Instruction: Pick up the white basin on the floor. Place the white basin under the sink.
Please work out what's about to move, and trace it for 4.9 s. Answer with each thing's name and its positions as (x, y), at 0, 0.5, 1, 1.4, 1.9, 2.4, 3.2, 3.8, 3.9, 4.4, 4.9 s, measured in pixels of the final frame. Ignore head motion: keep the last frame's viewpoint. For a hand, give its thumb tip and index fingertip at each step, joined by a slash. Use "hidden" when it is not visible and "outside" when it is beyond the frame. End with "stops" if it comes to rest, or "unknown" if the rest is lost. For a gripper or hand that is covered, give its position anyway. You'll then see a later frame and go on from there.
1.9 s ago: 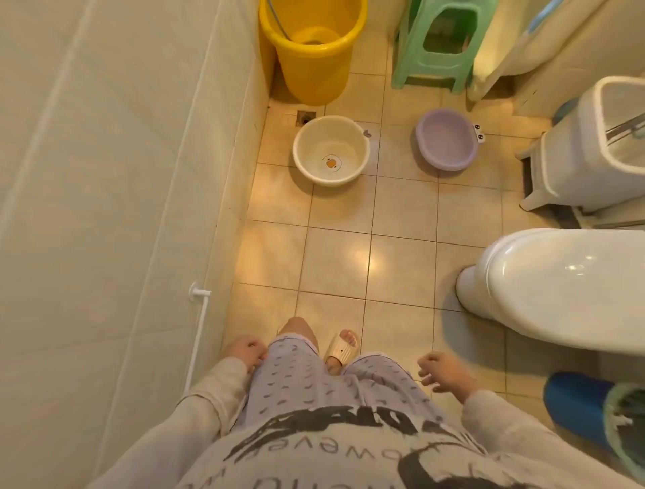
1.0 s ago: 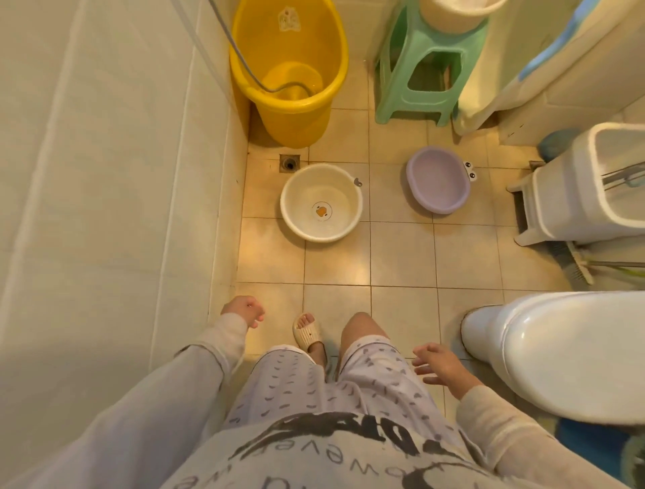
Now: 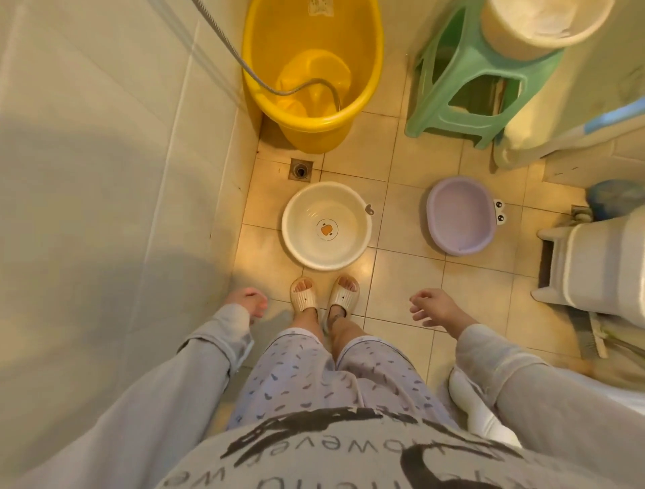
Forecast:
white basin with duck print: (326, 226) (326, 226) (327, 222) (331, 233) (346, 250) (383, 244) (406, 406) outside outside outside outside
left hand: (259, 298)/(266, 302) (289, 254)/(292, 255) (291, 235)/(284, 237) (291, 238)/(286, 238) (276, 239)/(274, 243) (299, 219)/(297, 204) (424, 303)/(425, 306) outside outside outside outside
right hand: (414, 300)/(410, 304) (389, 276)/(386, 280) (364, 239)/(373, 235) (371, 247)/(376, 243) (412, 269)/(414, 264) (461, 291)/(461, 278) outside outside outside outside outside

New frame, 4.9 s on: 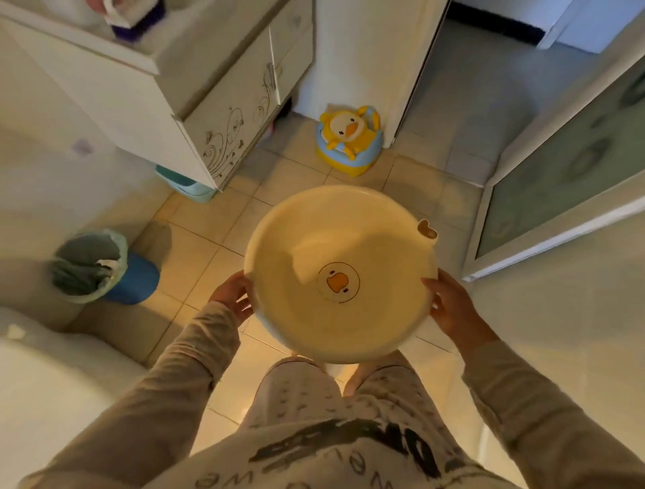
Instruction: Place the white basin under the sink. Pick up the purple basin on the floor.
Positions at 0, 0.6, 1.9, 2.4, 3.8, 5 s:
white basin with duck print: (341, 274) (391, 150) (349, 42) (335, 85) (277, 141) (277, 141)
left hand: (253, 284)/(257, 274) (306, 190)/(306, 181) (307, 132)/(305, 127) (326, 171)/(323, 173) (270, 193)/(269, 199) (344, 148)/(345, 139)
right hand: (420, 281)/(420, 266) (446, 183)/(444, 174) (382, 78)/(374, 80) (362, 106)/(354, 111) (294, 150)/(294, 148) (363, 80)/(361, 85)

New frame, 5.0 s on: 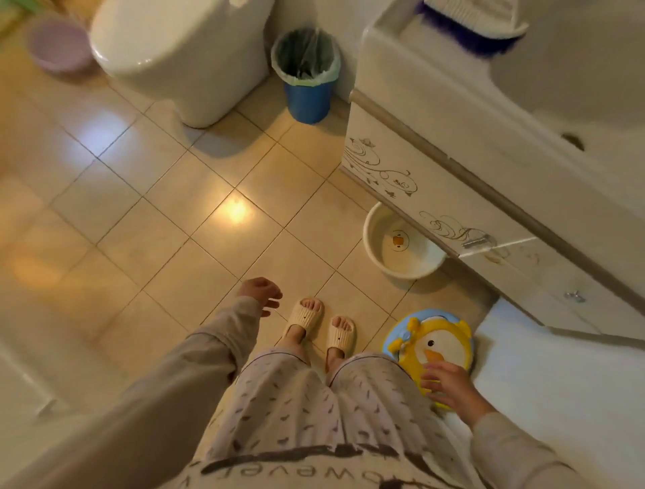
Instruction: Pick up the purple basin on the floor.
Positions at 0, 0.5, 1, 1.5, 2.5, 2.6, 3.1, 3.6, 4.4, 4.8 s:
left hand: (276, 291)/(280, 292) (226, 439)/(232, 440) (153, 376)/(154, 373) (26, 267)/(23, 262) outside outside outside outside outside outside
right hand: (427, 372)/(423, 368) (352, 277)/(346, 274) (269, 245)/(266, 246) (212, 197)/(215, 200) (14, 70)/(19, 77) (7, 61)/(9, 66) outside outside outside outside

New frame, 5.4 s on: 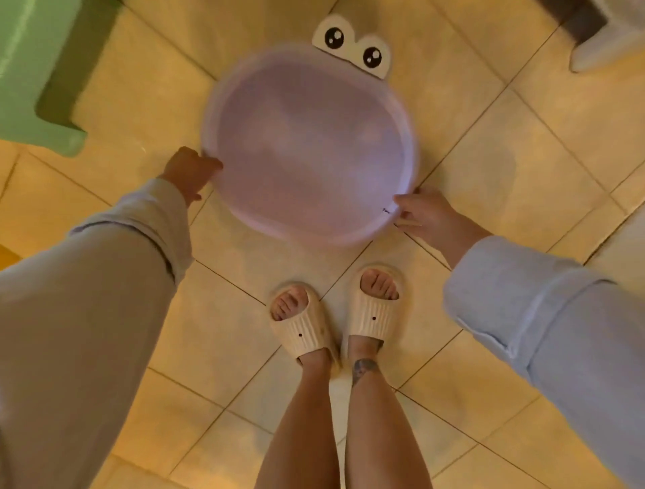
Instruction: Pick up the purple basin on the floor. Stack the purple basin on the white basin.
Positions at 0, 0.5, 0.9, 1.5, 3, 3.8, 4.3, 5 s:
purple basin with frog eyes: (309, 144) (341, 240) hidden hidden hidden outside outside outside
left hand: (222, 163)/(203, 158) (184, 248)/(187, 242) unknown
right hand: (391, 199)/(403, 194) (483, 277)/(468, 263) unknown

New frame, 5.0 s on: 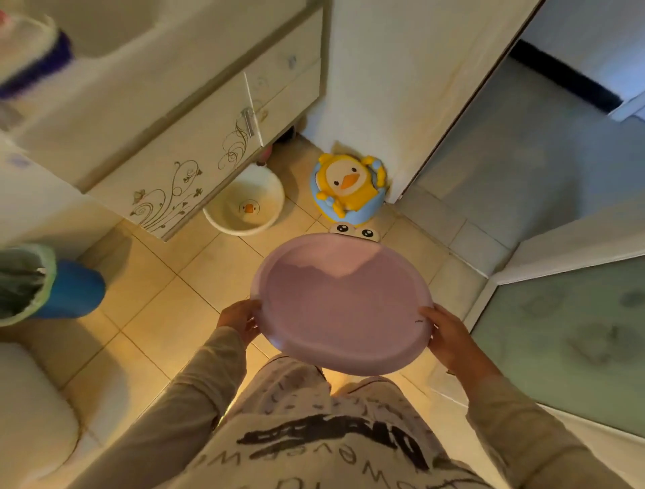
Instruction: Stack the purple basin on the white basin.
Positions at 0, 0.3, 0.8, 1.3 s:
purple basin with frog eyes: (342, 303) (320, 242) (316, 197) (317, 203)
left hand: (262, 308)/(261, 306) (244, 261)/(242, 262) (263, 239)/(264, 244) (285, 244)/(285, 244)
right hand: (417, 310)/(412, 300) (393, 232)/(389, 228) (360, 161)/(359, 158) (346, 170)/(346, 170)

